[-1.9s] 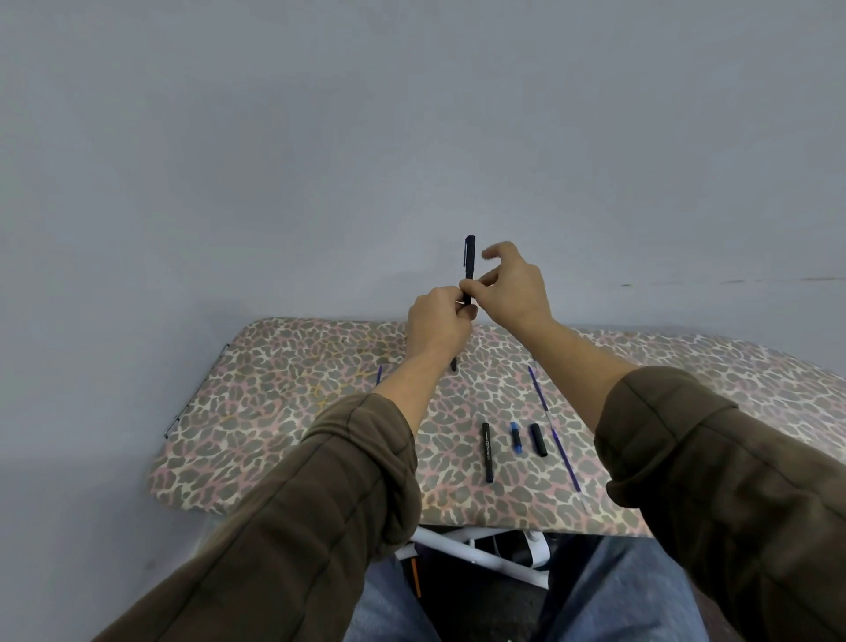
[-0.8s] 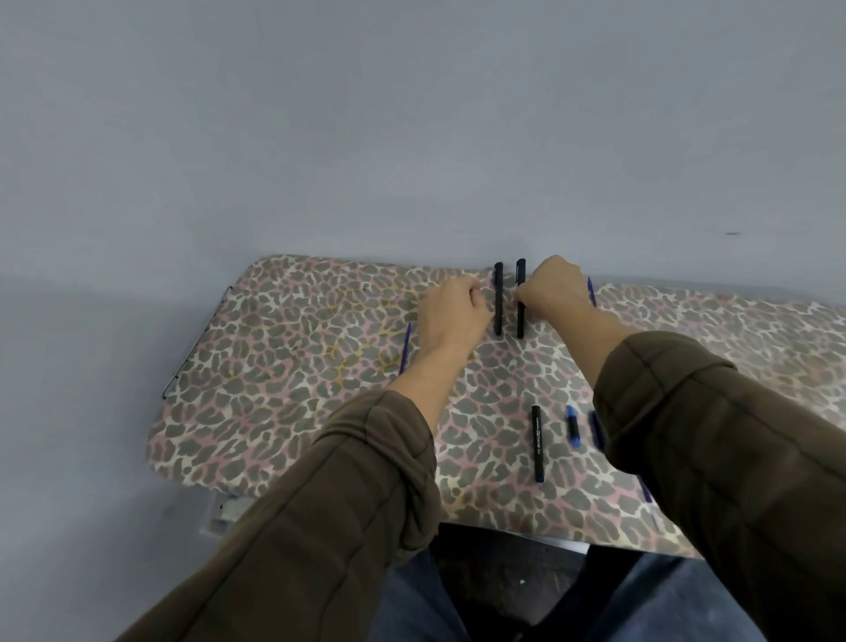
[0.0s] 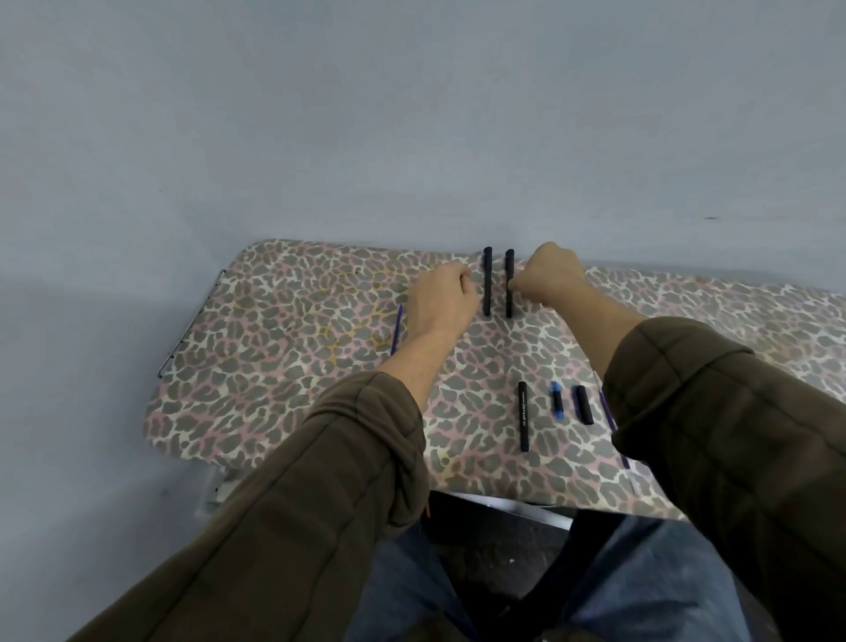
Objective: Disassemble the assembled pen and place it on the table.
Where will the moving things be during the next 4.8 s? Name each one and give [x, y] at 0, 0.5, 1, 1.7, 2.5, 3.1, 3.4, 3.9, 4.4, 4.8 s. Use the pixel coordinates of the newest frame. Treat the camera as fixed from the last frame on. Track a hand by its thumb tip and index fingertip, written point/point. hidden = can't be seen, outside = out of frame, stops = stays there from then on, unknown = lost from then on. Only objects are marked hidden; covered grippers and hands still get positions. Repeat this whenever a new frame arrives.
black pen barrel: [524, 416] [524, 416] [516, 418] [466, 303] [347, 264] [349, 264] [378, 268] [454, 268] [472, 269] [481, 263]
blue ink refill: [397, 330] [397, 330] [397, 330] [397, 330] [397, 330] [397, 316] [413, 237] [484, 171] [501, 181] [488, 216]
left hand: [459, 277]/[467, 277] [471, 311]/[481, 334] [469, 340]/[479, 351] [470, 304]/[470, 319] [352, 263]/[355, 258] [355, 266]/[357, 261] [387, 272]/[385, 247] [458, 275]/[459, 252] [476, 275]/[479, 251] [484, 274]/[486, 250]
right hand: [521, 287]/[528, 288] [529, 357]/[543, 352] [519, 398]/[528, 390] [464, 292]/[472, 296] [405, 311]/[415, 323] [403, 313]/[406, 324] [418, 246]/[415, 239] [488, 186]/[482, 178] [500, 200]/[497, 191] [492, 219]/[487, 229]

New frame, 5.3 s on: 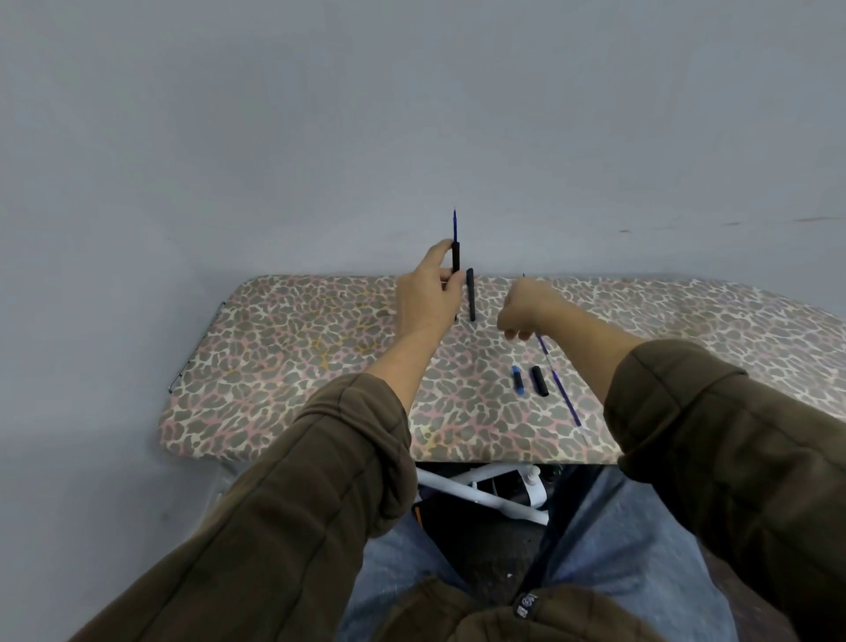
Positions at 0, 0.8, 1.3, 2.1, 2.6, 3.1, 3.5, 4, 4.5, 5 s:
black pen barrel: [456, 266] [456, 263] [463, 260] [464, 256] [461, 260] [464, 261] [466, 259] [466, 260] [466, 259] [473, 256]
blue-tipped pen grip section: [517, 380] [495, 335] [483, 174] [473, 195] [464, 217] [468, 218] [467, 216] [469, 217] [470, 216] [476, 212]
left hand: [461, 269]/[450, 240] [461, 269]/[445, 222] [467, 267]/[459, 218] [465, 263]/[458, 213] [465, 264]/[464, 261] [469, 264]/[466, 259] [470, 264]/[467, 257] [470, 265]/[467, 256] [472, 265]/[467, 256] [476, 261]/[472, 252]
right hand: [510, 324]/[513, 333] [496, 328]/[502, 328] [487, 171]/[478, 172] [474, 190]/[465, 185] [463, 227]/[459, 216] [454, 223]/[469, 223] [464, 219]/[472, 224] [463, 213]/[474, 220] [470, 215]/[470, 214] [475, 214]/[476, 217]

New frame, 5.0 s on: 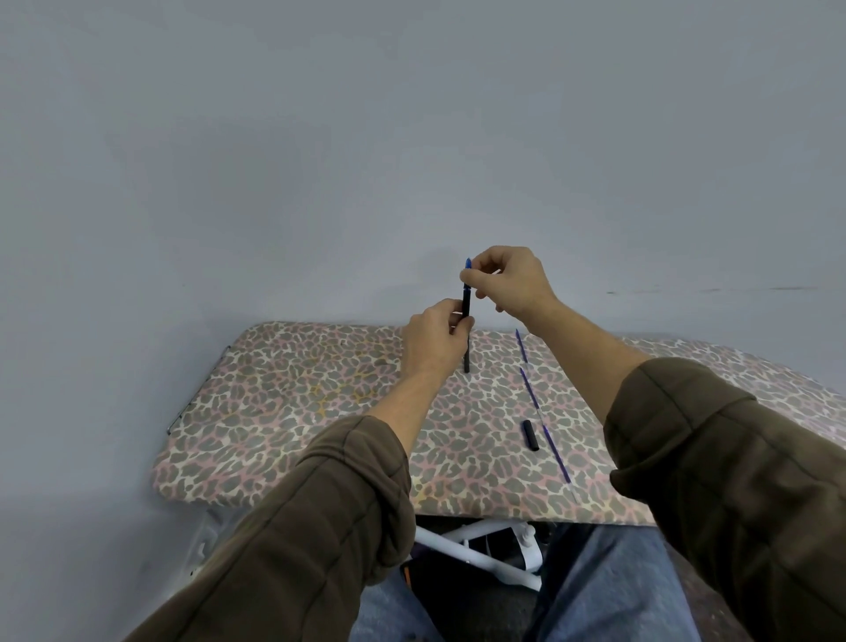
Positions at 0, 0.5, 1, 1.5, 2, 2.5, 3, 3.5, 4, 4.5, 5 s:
right hand: [468, 275]/[469, 277] [474, 275]/[477, 278] [475, 276]/[474, 276] [475, 278]/[473, 279] [474, 278]/[476, 282] [473, 280]/[475, 282] [473, 279]/[473, 281] [475, 281]/[476, 284] [474, 283]/[480, 288] [476, 282]/[475, 286] [481, 272]/[485, 288]

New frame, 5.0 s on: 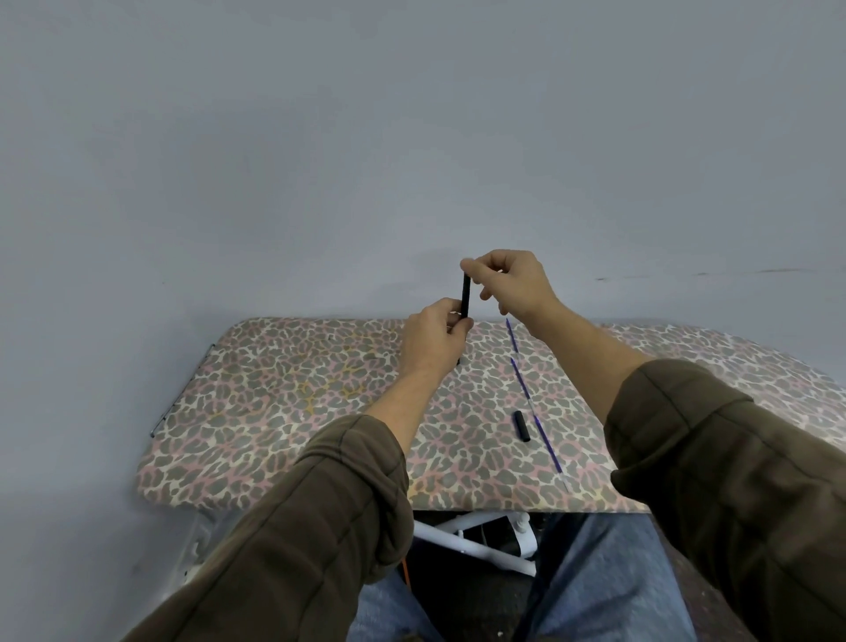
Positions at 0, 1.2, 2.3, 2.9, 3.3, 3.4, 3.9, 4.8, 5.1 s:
black pen barrel: [464, 308] [474, 314] [479, 314] [481, 313] [471, 311] [470, 311] [474, 309] [472, 327] [479, 342]
blue-tipped pen grip section: [467, 275] [476, 283] [485, 280] hidden hidden hidden hidden hidden hidden
black pen cap: [521, 426] [500, 315] [492, 248] [489, 263] [473, 269] [473, 269] [470, 267] [471, 284] [474, 305]
left hand: [469, 318]/[465, 310] [480, 325]/[469, 280] [482, 325]/[475, 280] [483, 324]/[479, 288] [473, 321]/[477, 321] [472, 320]/[476, 318] [473, 318]/[479, 319] [467, 321]/[466, 332] [421, 318]/[425, 331]
right hand: [468, 263]/[472, 279] [499, 305]/[498, 310] [497, 240]/[488, 236] [489, 258]/[480, 252] [467, 305]/[472, 244] [467, 307]/[471, 245] [478, 300]/[466, 250] [476, 316]/[476, 323] [486, 332]/[488, 334]

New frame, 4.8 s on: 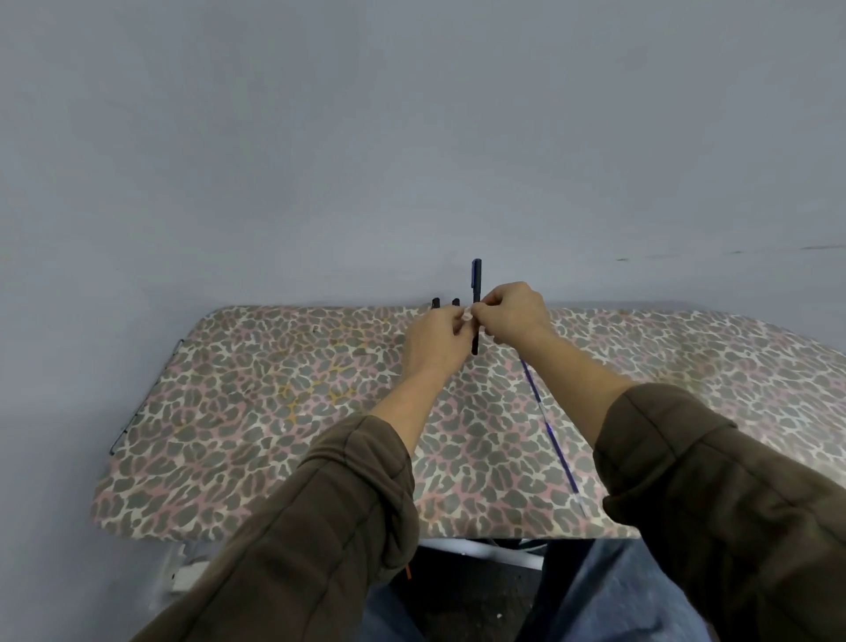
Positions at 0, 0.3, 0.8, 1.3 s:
black pen barrel: [476, 322] [483, 335] [479, 341] [479, 342]
black pen cap: [476, 275] [480, 298] [474, 311] [474, 312]
left hand: [471, 316]/[469, 328] [416, 312]/[422, 327] [408, 324]/[415, 325] [417, 322]/[421, 317]
right hand: [480, 308]/[481, 317] [492, 324]/[494, 327] [488, 328]/[490, 327] [486, 330]/[495, 333]

